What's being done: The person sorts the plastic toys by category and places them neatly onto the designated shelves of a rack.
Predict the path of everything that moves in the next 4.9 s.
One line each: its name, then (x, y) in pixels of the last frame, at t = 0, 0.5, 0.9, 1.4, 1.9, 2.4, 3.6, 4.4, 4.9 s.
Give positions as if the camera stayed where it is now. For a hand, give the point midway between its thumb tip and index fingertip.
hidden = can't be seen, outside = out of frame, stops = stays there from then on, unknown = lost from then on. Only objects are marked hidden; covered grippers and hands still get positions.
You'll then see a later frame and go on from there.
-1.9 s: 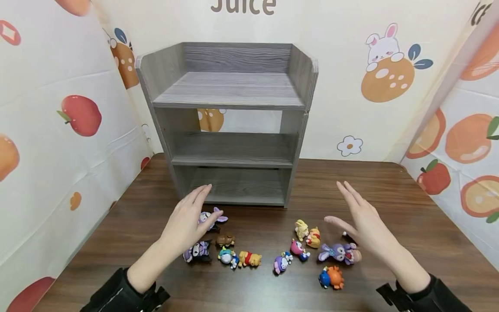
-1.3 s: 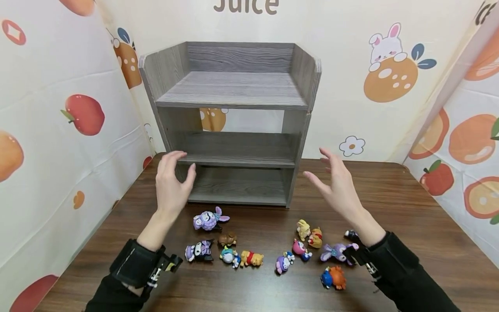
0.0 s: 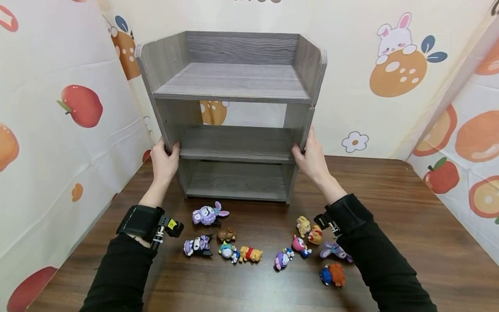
gray wooden three-tier rack: (233, 116) (237, 116) (254, 117) (276, 119) (297, 121) stops
left hand: (173, 141) (176, 140) (189, 141) (207, 141) (225, 140) (230, 141) stops
right hand: (301, 131) (304, 133) (317, 135) (338, 141) (358, 141) (362, 142) (362, 186) (346, 248) (345, 254)

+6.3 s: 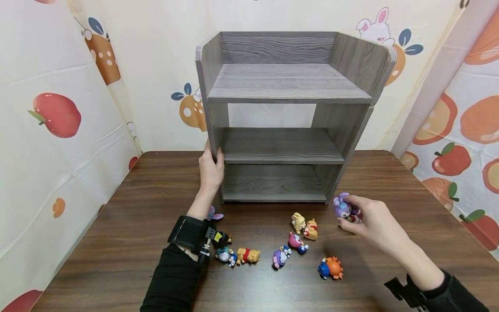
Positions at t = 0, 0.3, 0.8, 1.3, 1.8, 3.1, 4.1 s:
purple bunny figure with cake: (345, 208) (348, 194) (346, 169) (351, 131) (362, 89) (351, 63) (349, 64)
right hand: (343, 212) (346, 199) (343, 174) (348, 136) (360, 92) (352, 61) (356, 59)

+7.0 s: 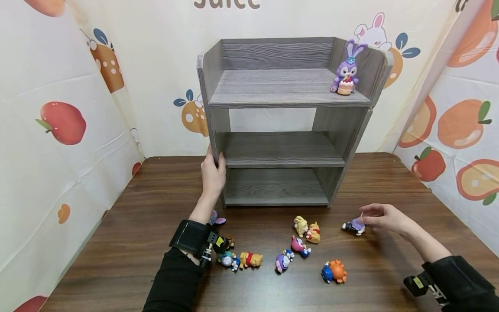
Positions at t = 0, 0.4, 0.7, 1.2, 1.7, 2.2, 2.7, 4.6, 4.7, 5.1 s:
purple and black Kuromi figure: (355, 226) (354, 226) (353, 224) (349, 223) (349, 224) (348, 224) (349, 223) (331, 142) (331, 131) (327, 93)
right hand: (362, 217) (361, 220) (358, 220) (351, 225) (352, 228) (357, 226) (354, 225) (338, 146) (339, 135) (332, 99)

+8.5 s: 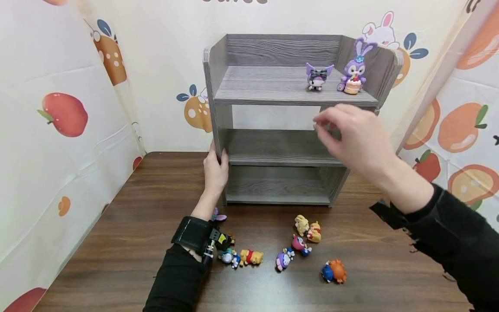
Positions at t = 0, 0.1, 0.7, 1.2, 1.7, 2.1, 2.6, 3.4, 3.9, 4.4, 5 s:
pink and blue duck figure: (300, 245) (300, 245) (300, 245) (300, 245) (300, 243) (299, 244) (298, 243) (294, 236) stops
right hand: (318, 123) (315, 138) (307, 211) (300, 239) (297, 248) (295, 247) (295, 243) (294, 239) (292, 238) (289, 242) (270, 242)

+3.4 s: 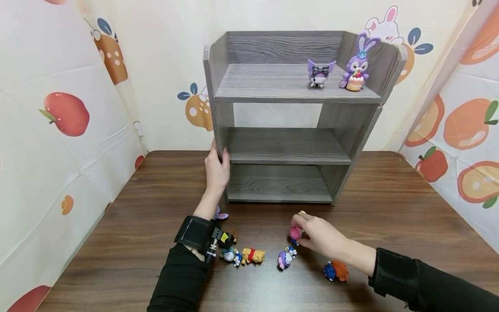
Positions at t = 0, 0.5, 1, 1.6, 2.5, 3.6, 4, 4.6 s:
right hand: (295, 238) (294, 237) (291, 241) (272, 241) (346, 132) (355, 135) (353, 138) (353, 139)

